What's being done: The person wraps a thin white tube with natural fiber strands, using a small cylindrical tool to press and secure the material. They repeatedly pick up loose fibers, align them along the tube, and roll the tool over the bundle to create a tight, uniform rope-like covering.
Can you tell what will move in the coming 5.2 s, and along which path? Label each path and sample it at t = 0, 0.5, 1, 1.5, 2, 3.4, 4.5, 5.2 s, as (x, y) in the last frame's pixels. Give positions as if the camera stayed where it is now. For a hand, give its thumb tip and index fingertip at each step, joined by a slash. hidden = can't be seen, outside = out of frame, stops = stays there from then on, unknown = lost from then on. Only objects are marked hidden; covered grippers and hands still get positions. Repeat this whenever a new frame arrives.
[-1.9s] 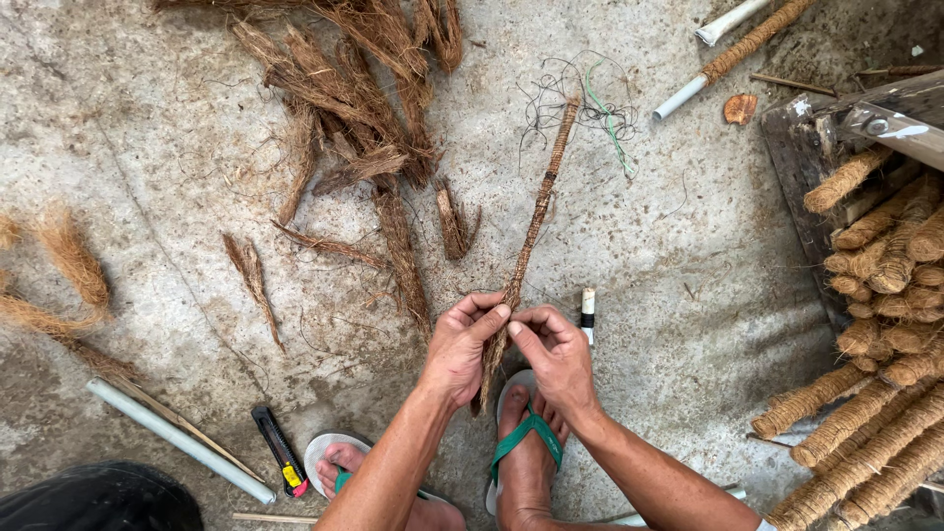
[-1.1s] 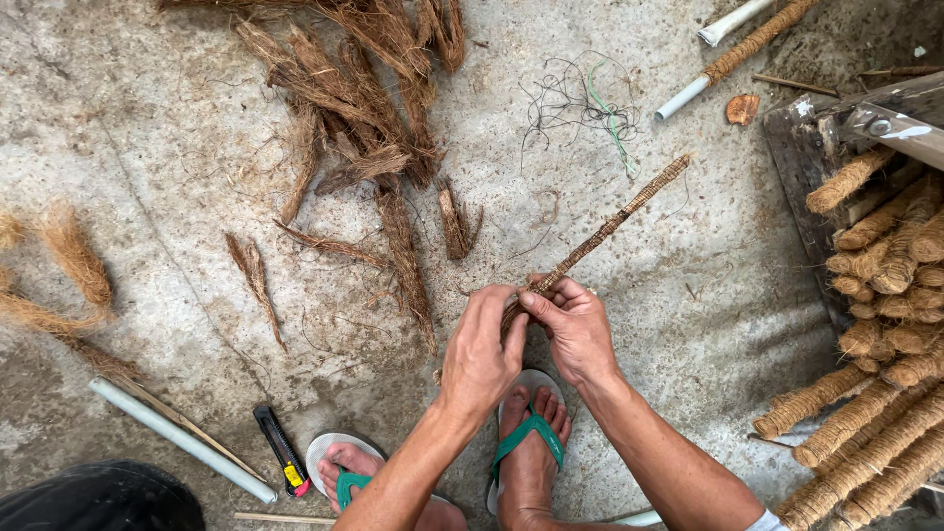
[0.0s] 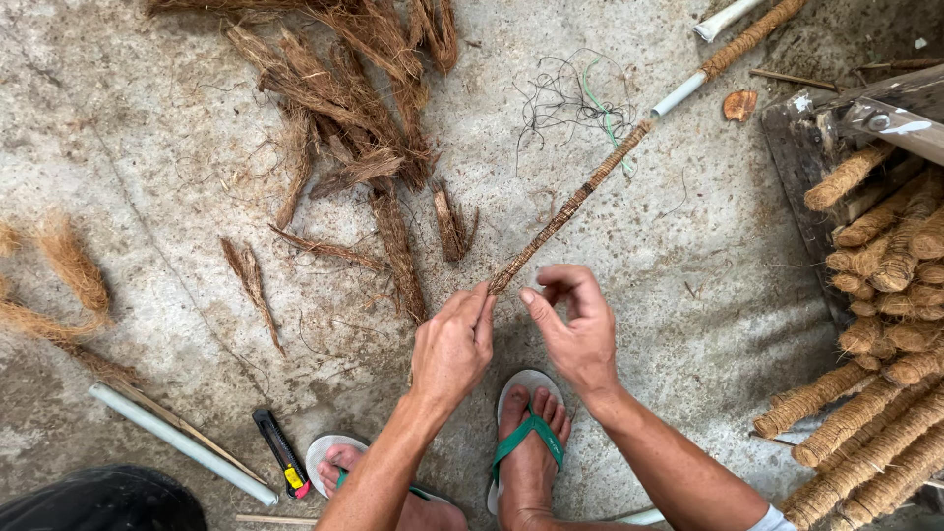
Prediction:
thin stick wrapped in coconut fiber: (531, 249) (561, 238) (513, 224) (526, 213) (613, 235) (722, 217) (645, 210) (554, 183)
short white tube spool with black thread: hidden hidden (580, 308) (738, 328) (663, 396) (801, 514) (772, 399) outside
left hand: (490, 302)/(487, 284) (481, 308)/(478, 293) (475, 283)/(481, 295) (476, 278)/(492, 291) (492, 363)/(513, 359) (561, 369)/(578, 369) (561, 309)/(561, 277) (490, 262)/(491, 218)
right hand: (521, 295)/(535, 272) (503, 311)/(486, 272) (564, 310)/(584, 287) (736, 320)/(724, 288) (556, 328)/(558, 280) (616, 340)/(548, 309) (619, 310)/(612, 260) (581, 452)/(598, 435)

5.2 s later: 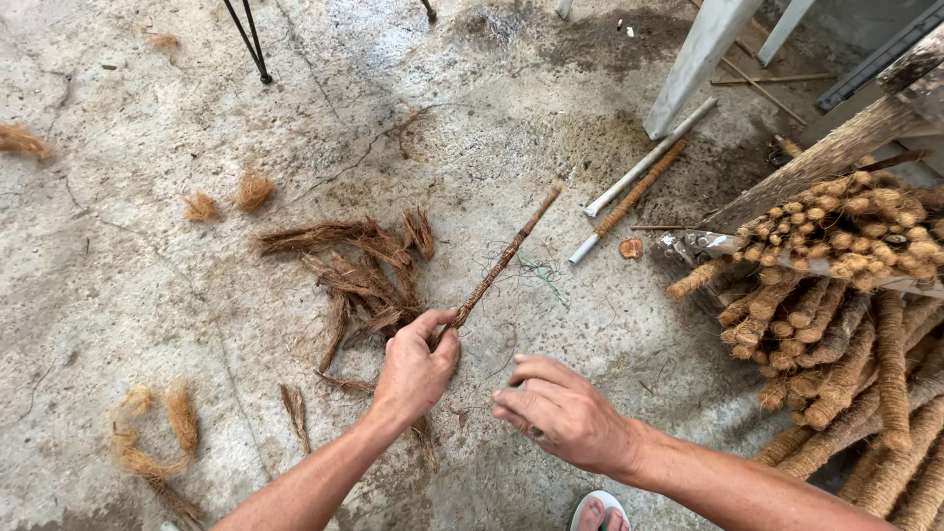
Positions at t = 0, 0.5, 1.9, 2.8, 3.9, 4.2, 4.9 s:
thin stick wrapped in coconut fiber: (481, 289) (493, 354) (492, 313) (542, 460) (503, 353) (512, 399) (565, 371)
short white tube spool with black thread: (534, 425) (544, 416) (566, 397) (559, 383) (543, 461) (551, 440) (569, 398)
left hand: (451, 333)/(455, 316) (465, 374)/(478, 358) (465, 350)/(466, 333) (477, 456)/(507, 455) (473, 378)/(484, 368) (491, 412)/(503, 394) (493, 416)/(508, 404)
right hand: (499, 418)/(501, 398) (530, 427)/(546, 415) (540, 402)/(571, 416) (530, 395)/(566, 384) (531, 439)/(548, 451) (532, 426)/(556, 427) (539, 407)/(566, 427)

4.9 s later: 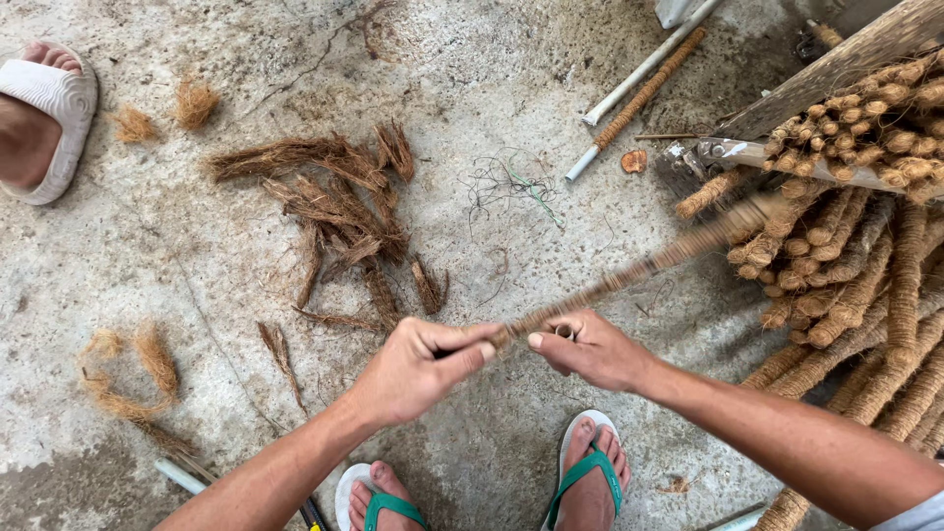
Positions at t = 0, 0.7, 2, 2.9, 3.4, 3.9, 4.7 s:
thin stick wrapped in coconut fiber: (561, 308) (486, 259) (511, 278) (526, 378) (549, 390) (502, 301) (542, 415)
short white tube spool with black thread: (563, 335) (540, 411) (558, 357) (570, 317) (575, 303) (530, 415) (569, 345)
left hand: (484, 359)/(499, 346) (451, 299)/(445, 288) (464, 320)/(470, 308) (481, 386)/(500, 360) (484, 399)/(504, 374) (462, 336)/(467, 322) (481, 428)/(514, 394)
right hand: (532, 345)/(560, 364) (513, 409)/(545, 401) (523, 360)/(559, 377) (535, 323)/(572, 317) (541, 332)/(580, 325) (507, 413)/(535, 405) (539, 371)/(578, 349)

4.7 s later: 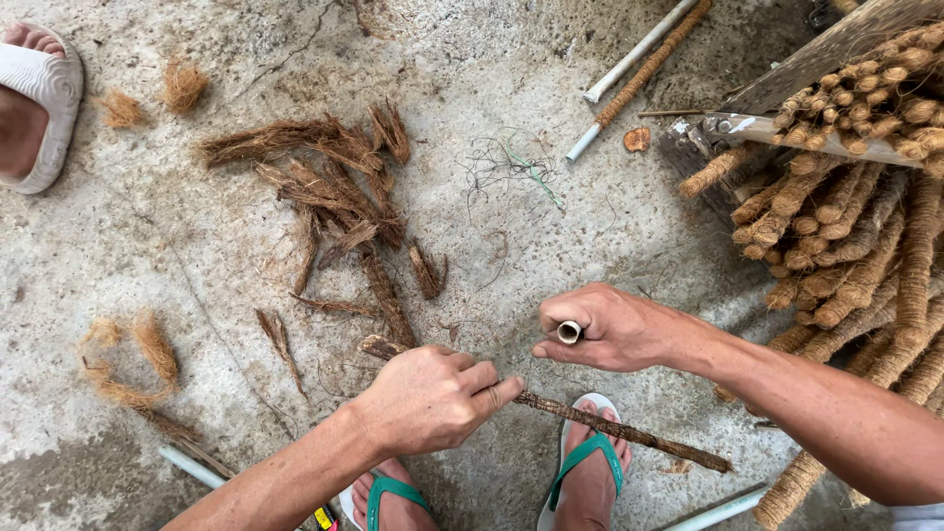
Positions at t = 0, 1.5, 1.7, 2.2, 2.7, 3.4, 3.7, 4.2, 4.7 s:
thin stick wrapped in coconut fiber: (541, 403) (510, 311) (511, 346) (554, 412) (511, 263) (492, 289) (505, 329) (550, 389) (537, 272)
short white tube spool with black thread: (569, 332) (558, 398) (562, 378) (574, 322) (557, 351) (542, 426) (547, 402) (570, 306) (564, 307)
left hand: (479, 415)/(513, 382) (477, 330)/(483, 322) (486, 356)/(487, 349) (493, 415)/(512, 394) (470, 316)/(480, 307) (458, 319)/(462, 315) (477, 346)/(469, 345) (502, 398)/(510, 373) (468, 330)/(491, 313)
right hand: (538, 358)/(578, 335) (546, 381)/(567, 378) (554, 371)/(565, 362) (543, 344)/(583, 332) (523, 358)/(548, 366) (530, 415)/(550, 406) (524, 380)/(543, 377) (535, 323)/(575, 309) (536, 318)/(566, 336)

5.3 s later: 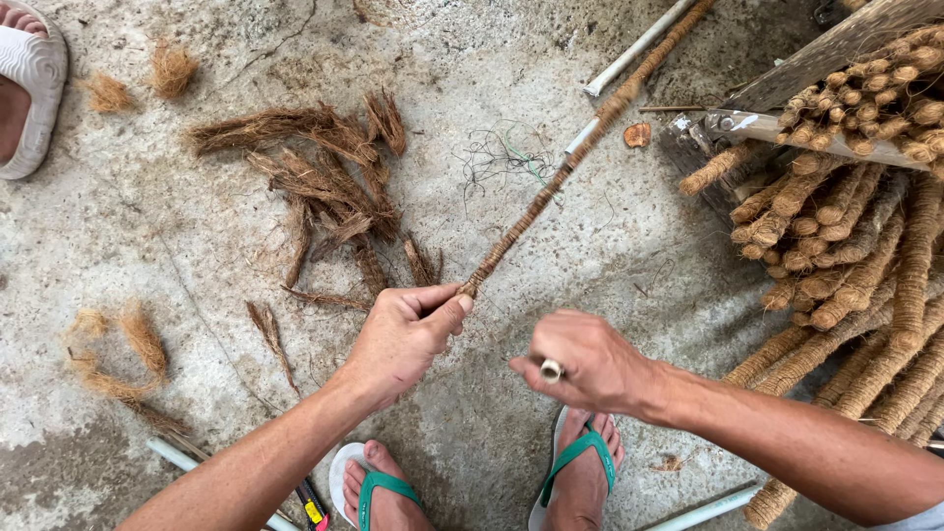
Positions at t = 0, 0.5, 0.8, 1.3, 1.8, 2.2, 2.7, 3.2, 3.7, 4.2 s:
thin stick wrapped in coconut fiber: (499, 251) (522, 315) (525, 364) (567, 317) (479, 243) (492, 284) (530, 374) (575, 316) (462, 244) (501, 348)
short white tube spool with black thread: (552, 369) (535, 415) (557, 335) (559, 330) (554, 385) (548, 440) (576, 336) (573, 300) (547, 396) (563, 395)
left hand: (469, 304)/(475, 296) (481, 339)/(478, 332) (484, 376)/(487, 365) (492, 362)/(503, 347) (458, 286)/(461, 284) (458, 307)/(464, 311) (474, 391)/(497, 358) (501, 350)/(512, 339) (445, 278)/(442, 275) (481, 350)/(480, 356)
right hand: (513, 367)/(551, 368) (529, 387)/(544, 386) (525, 344)/(561, 331) (520, 347)/(544, 360) (518, 386)/(555, 383) (529, 420)/(555, 413) (537, 326)/(578, 326) (536, 318)/(570, 326) (521, 388)/(548, 388) (520, 368)/(554, 370)

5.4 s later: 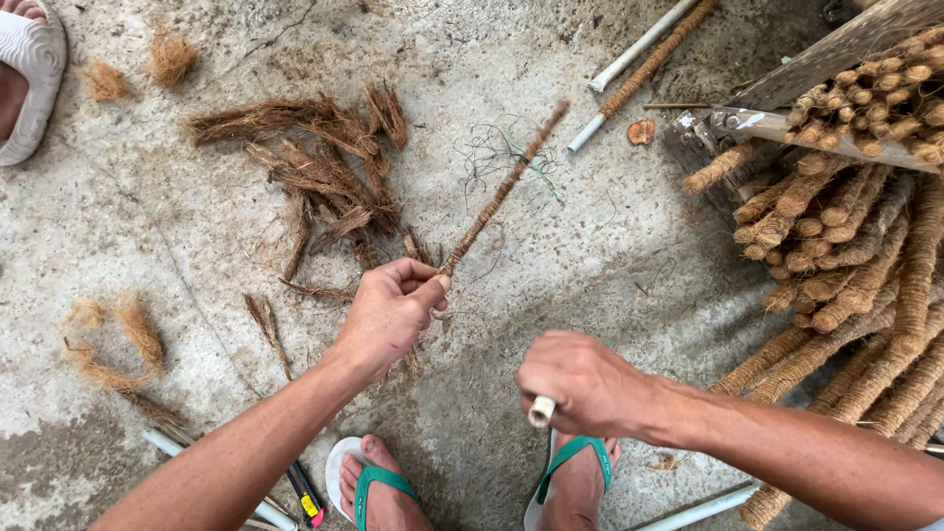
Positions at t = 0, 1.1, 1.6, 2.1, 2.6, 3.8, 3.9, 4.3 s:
thin stick wrapped in coconut fiber: (462, 248) (567, 316) (488, 259) (523, 371) (511, 280) (502, 358) (519, 366) (543, 356)
short white tube spool with black thread: (543, 407) (576, 301) (546, 412) (557, 358) (558, 311) (526, 364) (533, 333) (545, 324)
left hand: (449, 279)/(447, 287) (496, 356)/(502, 355) (458, 304)/(458, 301) (488, 380)/(485, 381) (460, 347)/(463, 338) (488, 371)/(485, 370) (477, 381)/(475, 381) (466, 397)/(470, 397)
right hand: (523, 401)/(544, 399) (541, 315)/(576, 327) (521, 393)/(541, 400) (527, 346)/(555, 347) (526, 328)/(553, 341) (501, 348)/(521, 356) (505, 334)/(529, 335) (511, 352)/(551, 344)

